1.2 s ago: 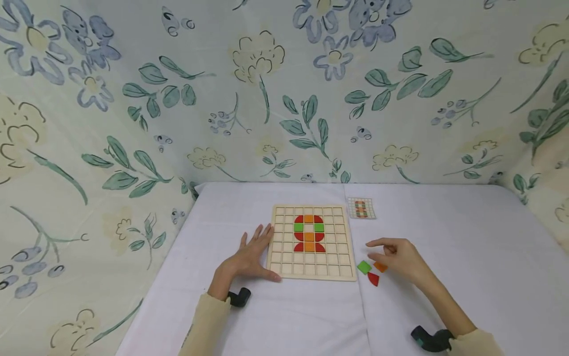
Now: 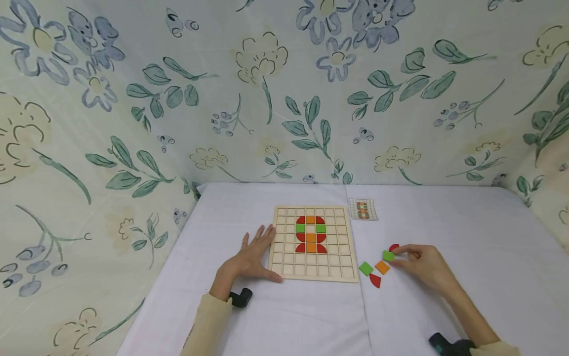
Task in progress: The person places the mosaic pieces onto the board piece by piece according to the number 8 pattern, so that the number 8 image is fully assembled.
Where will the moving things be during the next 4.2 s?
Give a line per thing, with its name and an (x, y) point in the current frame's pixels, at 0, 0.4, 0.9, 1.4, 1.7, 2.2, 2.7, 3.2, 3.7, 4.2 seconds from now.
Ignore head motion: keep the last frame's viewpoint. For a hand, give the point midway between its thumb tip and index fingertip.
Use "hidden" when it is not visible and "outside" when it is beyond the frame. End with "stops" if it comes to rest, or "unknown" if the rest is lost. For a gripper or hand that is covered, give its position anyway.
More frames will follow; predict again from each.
green square tile: (389, 256) (354, 254) (328, 259) (324, 260) stops
right hand: (397, 261) (362, 257) (334, 262) (331, 262) (331, 262) (331, 261) (331, 261) (366, 253) (405, 251) (402, 259)

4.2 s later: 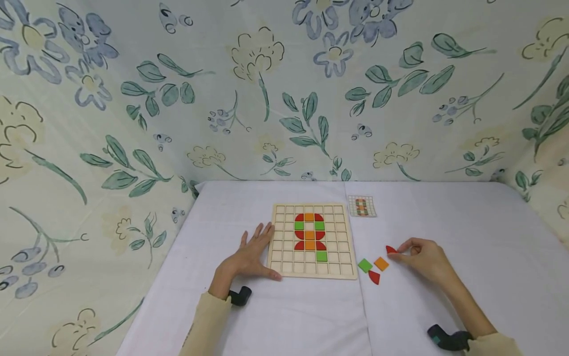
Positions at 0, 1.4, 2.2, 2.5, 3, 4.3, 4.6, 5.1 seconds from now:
red quarter-circle tile: (391, 250) (380, 251) (382, 252) (379, 251) (342, 261) (321, 267) stops
right hand: (401, 255) (385, 249) (386, 255) (382, 254) (346, 265) (326, 271) (330, 267) (372, 259)

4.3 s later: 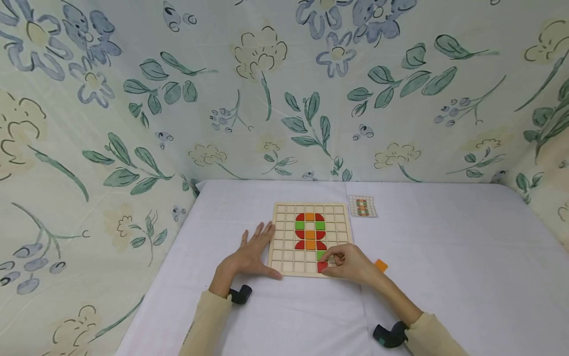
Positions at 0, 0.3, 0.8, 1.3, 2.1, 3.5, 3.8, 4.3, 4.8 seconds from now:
orange square tile: (380, 265) (380, 265) (380, 263) (379, 262) (346, 258) (311, 266) stops
right hand: (326, 270) (330, 267) (372, 259) (387, 265) (353, 261) (317, 269) (316, 269) (316, 269) (340, 262)

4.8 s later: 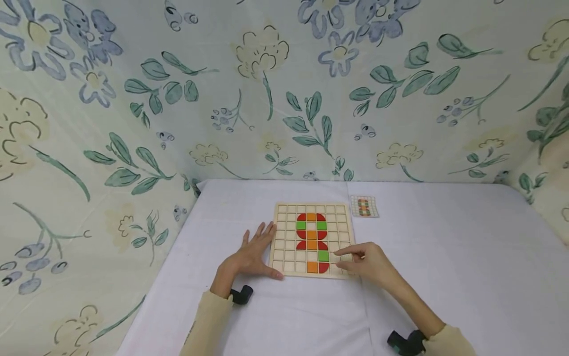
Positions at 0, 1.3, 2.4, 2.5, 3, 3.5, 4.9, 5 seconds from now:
red quarter-circle tile: hidden (378, 272) (305, 268) (304, 268) stops
right hand: (342, 263) (386, 275) (312, 270) (310, 270) (309, 270) (307, 269) (374, 265) (372, 264)

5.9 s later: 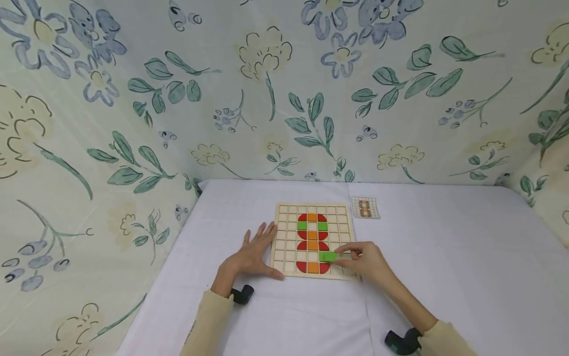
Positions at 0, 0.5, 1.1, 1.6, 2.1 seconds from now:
green square tile: (330, 256) (304, 257) (302, 255) (301, 256) hidden
right hand: (339, 259) (313, 261) (309, 259) (309, 258) unknown

